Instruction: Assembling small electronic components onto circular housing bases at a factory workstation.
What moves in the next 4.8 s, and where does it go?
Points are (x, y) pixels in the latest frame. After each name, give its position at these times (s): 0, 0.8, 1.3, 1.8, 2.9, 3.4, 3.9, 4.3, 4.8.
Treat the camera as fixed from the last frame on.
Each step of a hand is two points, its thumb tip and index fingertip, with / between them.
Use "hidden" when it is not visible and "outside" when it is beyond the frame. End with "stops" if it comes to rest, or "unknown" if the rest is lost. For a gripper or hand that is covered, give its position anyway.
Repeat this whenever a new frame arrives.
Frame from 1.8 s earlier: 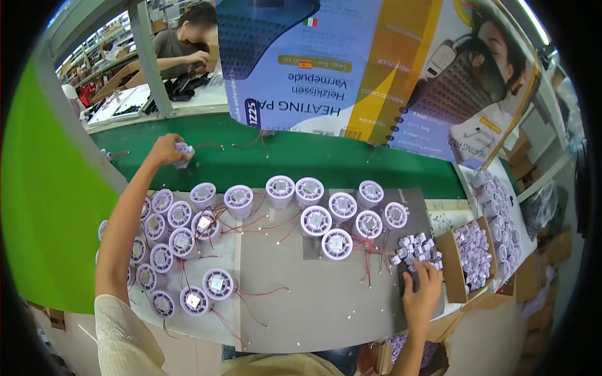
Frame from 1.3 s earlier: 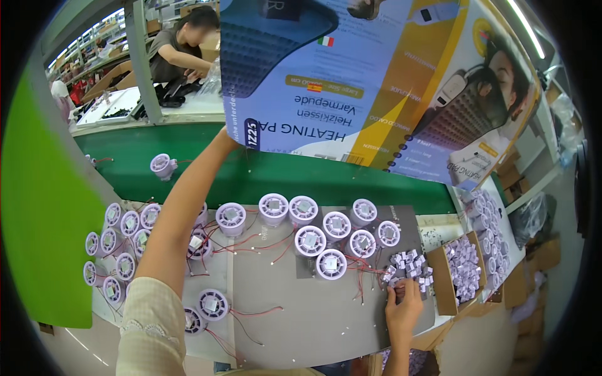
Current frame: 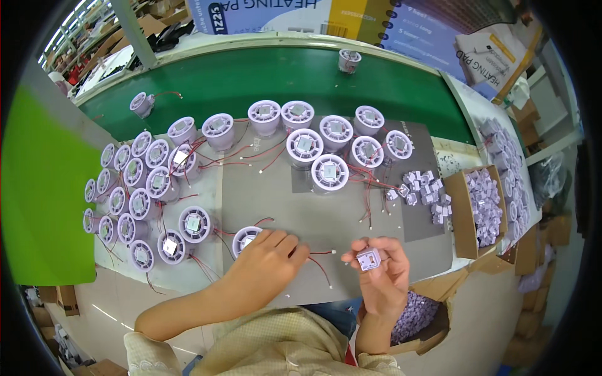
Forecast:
round lilac housing with wires: (247, 242) (257, 241) (255, 240) (255, 246) (277, 259) (278, 260) (278, 260) (278, 261) (272, 249)
small square lilac component: (369, 258) (483, 230) (508, 217) hidden hidden hidden hidden hidden hidden
small square lilac component: (403, 190) (403, 190) (403, 190) (403, 189) (364, 241) (358, 234) (353, 242) (359, 239) (514, 211)
left hand: (290, 264)/(300, 251) (296, 268)/(334, 254) (302, 261)/(324, 250) (320, 249)/(320, 242) (313, 250)/(314, 245) (316, 251)/(316, 241) (315, 253)/(316, 243) (315, 250)/(315, 242) (305, 242)/(303, 237)
right hand: (373, 271)/(370, 237) (479, 236)/(492, 225) (503, 223)/(514, 215) (397, 208)/(409, 195) (367, 256)/(366, 228) (369, 242)/(359, 222) (369, 241)/(348, 230) (381, 235)/(364, 225) (518, 211)/(521, 208)

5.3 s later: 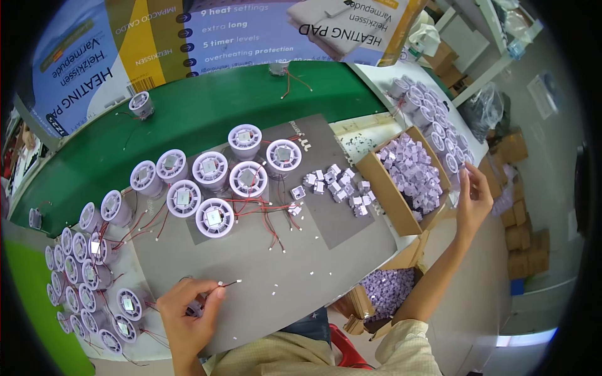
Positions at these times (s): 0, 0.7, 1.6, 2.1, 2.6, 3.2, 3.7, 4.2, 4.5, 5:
round lilac housing with wires: (195, 307) (202, 305) (195, 317) hidden hidden (175, 318) (175, 319) (182, 315) (176, 316) (175, 317)
small square lilac component: (360, 211) (331, 209) (229, 284) (232, 284) (237, 285) (241, 281) (251, 275) (247, 287) (241, 287) (235, 283)
left hand: (219, 289)/(217, 289) (222, 286)/(219, 283) (225, 294)/(219, 290) (229, 294)/(224, 291) (229, 297)/(229, 291) (232, 287)/(227, 282) (232, 293)/(232, 287) (232, 301)/(236, 293) (230, 297)/(232, 282) (227, 287)/(221, 280)
right hand: (464, 172)/(467, 164) (333, 213)/(340, 200) (250, 292)/(255, 267) (254, 292)/(250, 271) (254, 282)/(253, 268) (258, 276)/(256, 263) (263, 270)/(258, 260) (255, 277)/(251, 271) (252, 284)/(247, 274) (249, 292)/(244, 275)

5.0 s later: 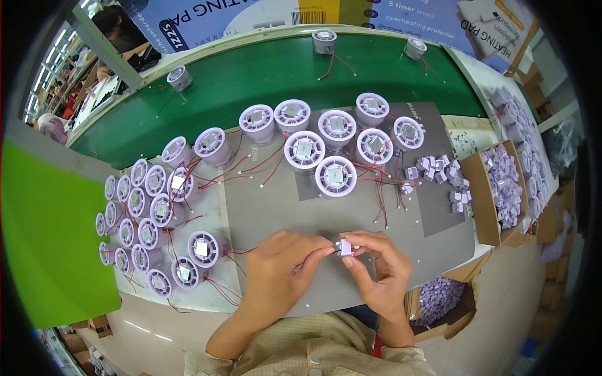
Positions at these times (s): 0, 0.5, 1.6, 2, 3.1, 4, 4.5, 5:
round lilac housing with wires: (257, 272) (257, 273) (273, 271) (278, 276) hidden (279, 284) stops
small square lilac component: (346, 247) (349, 269) (367, 267) (370, 271) (342, 271) (356, 258) (360, 260) (349, 261)
round lilac housing with wires: (179, 78) (179, 78) (179, 78) (179, 78) (179, 78) (179, 78) (147, 97) (158, 81)
left hand: (325, 251)/(324, 242) (337, 272)/(336, 268) (358, 269)/(356, 262) (362, 269)/(358, 261) (328, 264)/(325, 256) (223, 254)/(208, 238) (150, 110)/(135, 83) (154, 97)/(150, 74)
right hand: (344, 261)/(348, 241) (357, 271)/(352, 265) (372, 268)/(365, 266) (377, 268)/(370, 264) (338, 272)/(341, 259) (355, 263)/(354, 247) (354, 272)/(356, 250) (350, 273)/(357, 240)

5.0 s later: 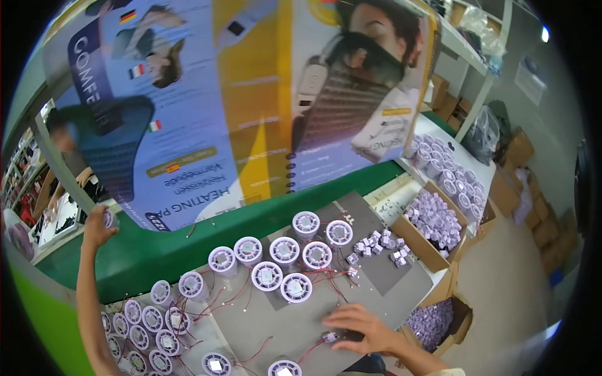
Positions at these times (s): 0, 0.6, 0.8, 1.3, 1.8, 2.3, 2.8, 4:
round lilac housing with wires: (108, 219) (330, 311) (389, 267) (442, 142) hidden hidden hidden hidden
round lilac housing with wires: hidden hidden hidden hidden hidden hidden (353, 200) (466, 179)
left hand: (109, 236)/(101, 212) (305, 326)/(336, 298) (321, 320)/(346, 282) (141, 224)/(139, 208) (207, 204)/(203, 188) (203, 221)/(200, 207) (341, 226)/(345, 188) (184, 204)/(176, 190)
right hand: (331, 345)/(324, 322) (326, 322)/(339, 253) (379, 289)/(394, 216) (433, 146)/(447, 134) (478, 185)/(486, 187) (478, 173)/(478, 171) (401, 223)/(405, 154) (460, 180)/(468, 177)

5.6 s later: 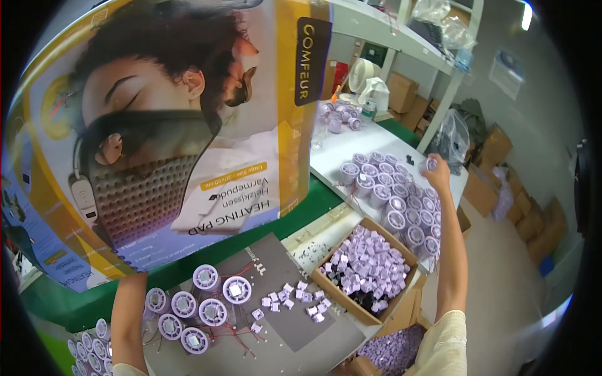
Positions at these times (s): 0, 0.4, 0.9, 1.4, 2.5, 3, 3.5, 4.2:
round lilac housing with wires: (432, 165) (411, 176) hidden hidden hidden hidden hidden hidden
round lilac housing with wires: hidden hidden (254, 245) (323, 280) (372, 196) hidden hidden hidden
left hand: (172, 326)/(166, 311) (203, 232)/(194, 237) (265, 250)/(253, 258) (324, 302)/(316, 252) (192, 269)/(192, 257) (123, 287)/(119, 280) outside outside
right hand: (422, 172)/(430, 154) (403, 170)/(407, 169) (413, 166)/(418, 155) (322, 306)/(312, 252) (362, 214)/(364, 193) (277, 248)/(272, 232) (259, 194)/(255, 185) (197, 244)/(198, 224)

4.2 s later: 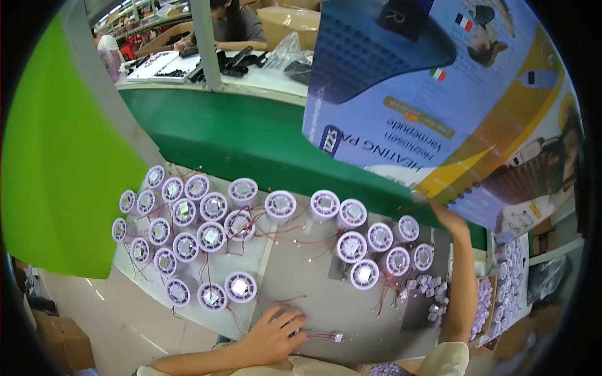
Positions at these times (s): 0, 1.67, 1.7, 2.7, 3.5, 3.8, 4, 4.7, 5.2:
round lilac housing with wires: (285, 326) hidden hidden hidden (298, 345) (303, 345) (306, 345) (315, 351) (289, 332)
small square lilac component: (338, 337) (339, 337) (337, 337) (333, 338) (314, 351) (321, 353) (326, 353) (348, 353) (328, 334)
right hand: (415, 199)/(418, 182) (337, 346)/(349, 325) (334, 347)/(345, 326) (331, 345)/(338, 329) (313, 357)/(318, 340) (312, 359)/(324, 344) (316, 360)/(327, 345) (345, 358)/(353, 344) (329, 338)/(346, 318)

